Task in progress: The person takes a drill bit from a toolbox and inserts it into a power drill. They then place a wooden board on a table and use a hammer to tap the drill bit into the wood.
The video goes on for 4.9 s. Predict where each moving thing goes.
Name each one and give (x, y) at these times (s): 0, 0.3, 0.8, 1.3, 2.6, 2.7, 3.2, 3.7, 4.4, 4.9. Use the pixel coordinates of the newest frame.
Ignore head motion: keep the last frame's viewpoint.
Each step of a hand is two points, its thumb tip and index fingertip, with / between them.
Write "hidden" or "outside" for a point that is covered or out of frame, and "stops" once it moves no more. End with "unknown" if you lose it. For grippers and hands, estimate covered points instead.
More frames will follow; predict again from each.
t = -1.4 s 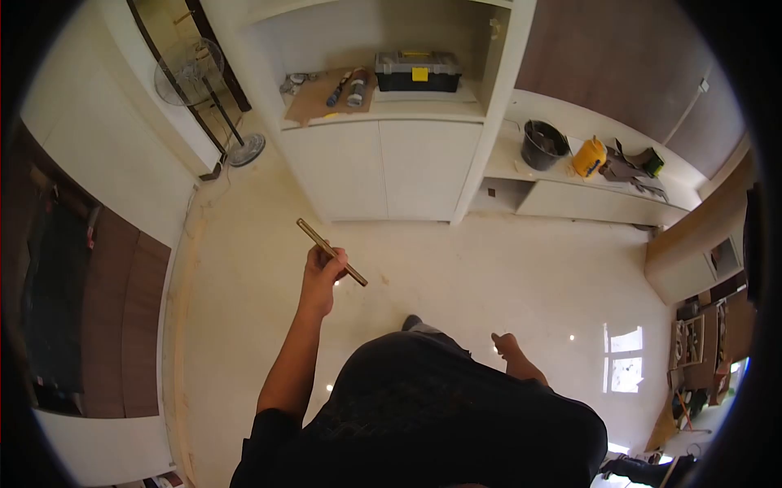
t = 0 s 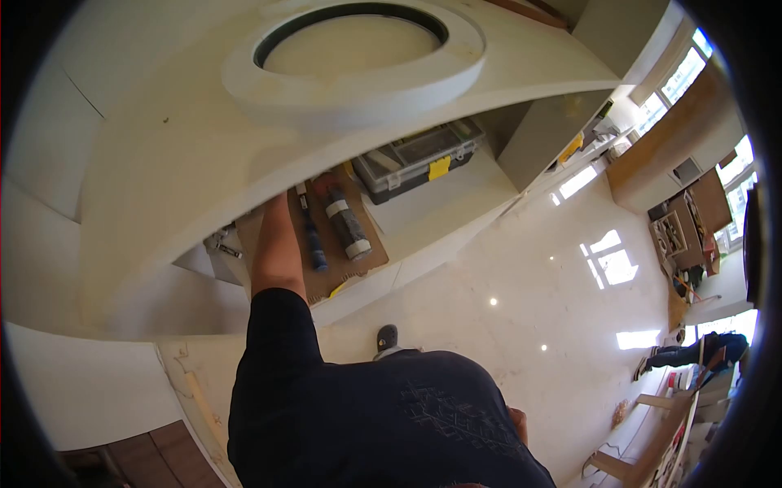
left hand: (286, 156)/(247, 161) (436, 287)/(418, 263) (464, 388)/(459, 382) (583, 407)/(580, 403) unknown
right hand: (506, 407)/(505, 409) (511, 415)/(510, 413) (550, 467)/(546, 468) outside unknown

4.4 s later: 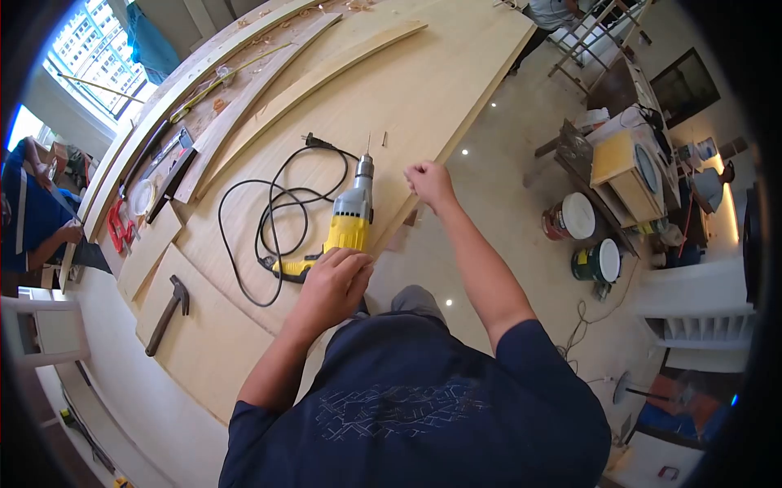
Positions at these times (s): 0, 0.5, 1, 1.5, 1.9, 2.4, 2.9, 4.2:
left hand: (369, 274)/(369, 264) (371, 190)/(367, 184) (369, 151)/(368, 153) (363, 153)/(369, 153) (363, 153)/(369, 153) (362, 155)/(365, 154) (365, 155)/(367, 153) (374, 159)/(371, 151)
right hand: (405, 169)/(406, 177) (376, 145)/(384, 148) (371, 141)/(370, 144) stops

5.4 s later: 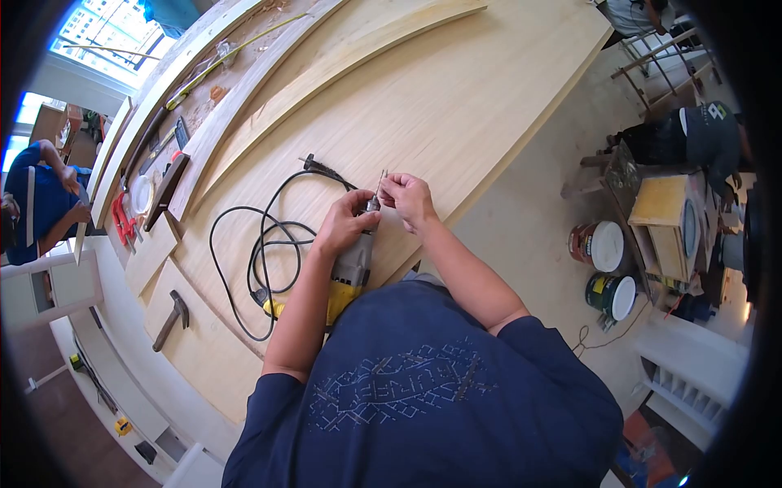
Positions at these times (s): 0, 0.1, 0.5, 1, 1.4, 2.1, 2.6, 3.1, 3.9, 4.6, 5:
left hand: (380, 214)/(375, 196) (380, 214)/(374, 196) (376, 229)/(366, 214) (383, 227)/(363, 221) (379, 225)/(371, 226) (387, 229)/(361, 218) (385, 228)/(366, 209) (378, 223)/(365, 208) stops
right hand: (382, 178)/(383, 182) (386, 179)/(390, 183) (371, 197)/(370, 203) (368, 201)/(366, 202) (369, 203)/(366, 203) (376, 188)/(371, 198) (377, 186)/(372, 197) (378, 186)/(371, 196) (386, 179)/(384, 179) stops

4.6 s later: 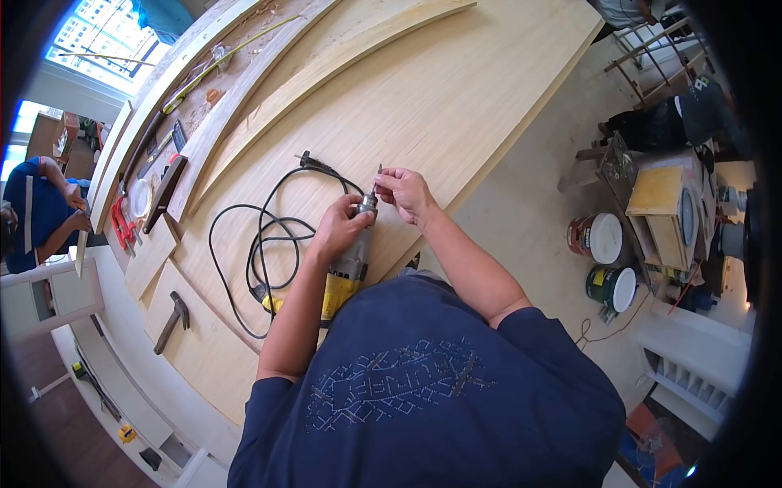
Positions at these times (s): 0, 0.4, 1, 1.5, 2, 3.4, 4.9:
left hand: (371, 215)/(364, 202) (371, 215)/(364, 202) (375, 217)/(360, 202) (375, 218)/(360, 202) (375, 218)/(356, 198) (376, 228)/(360, 223) (362, 299)/(331, 269)
right hand: (377, 176)/(377, 177) (377, 176)/(377, 177) (376, 176)/(375, 177) (381, 175)/(382, 177) (364, 198)/(364, 198) (366, 197)/(361, 202) (379, 200)/(370, 201)

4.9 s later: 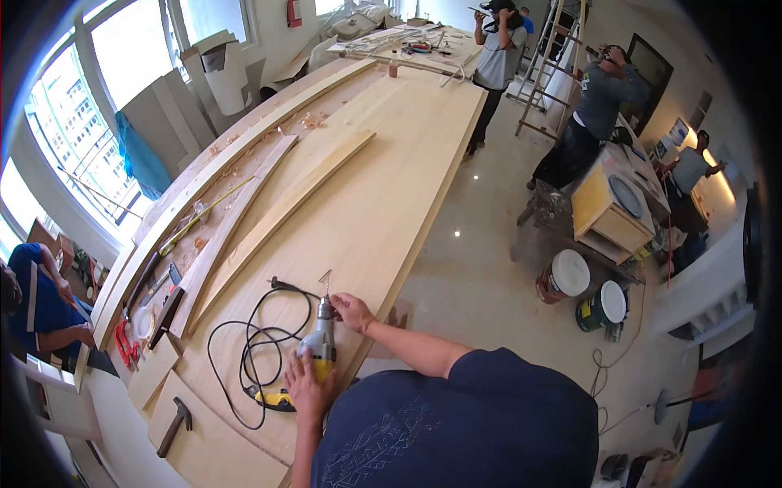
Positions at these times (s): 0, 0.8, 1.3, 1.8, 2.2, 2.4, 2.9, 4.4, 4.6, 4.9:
left hand: (334, 373)/(304, 351) (416, 390)/(408, 401) outside outside outside outside outside unknown
right hand: (330, 297)/(327, 303) (455, 353)/(457, 352) (453, 372)/(451, 370) outside outside outside unknown

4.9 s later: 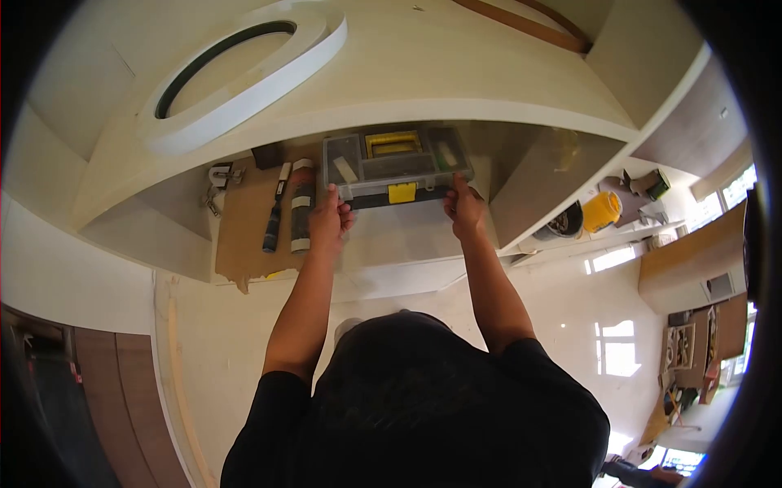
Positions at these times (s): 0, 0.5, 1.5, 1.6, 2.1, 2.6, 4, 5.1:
black toolbox with clear lid and yellow latch: (396, 166) (397, 184) (400, 193) (399, 194) (394, 197) (390, 199) (390, 204) (398, 204)
left hand: (331, 187)/(342, 203) (331, 179)/(336, 189) (316, 158)/(316, 146) (316, 157)/(315, 145) unknown
right hand: (457, 175)/(452, 186) (460, 153)/(456, 158) (454, 187)/(452, 188) (454, 194)/(451, 197) (439, 198)/(437, 200) (435, 169)/(437, 168) (428, 174)/(430, 164) (428, 156)/(425, 158)

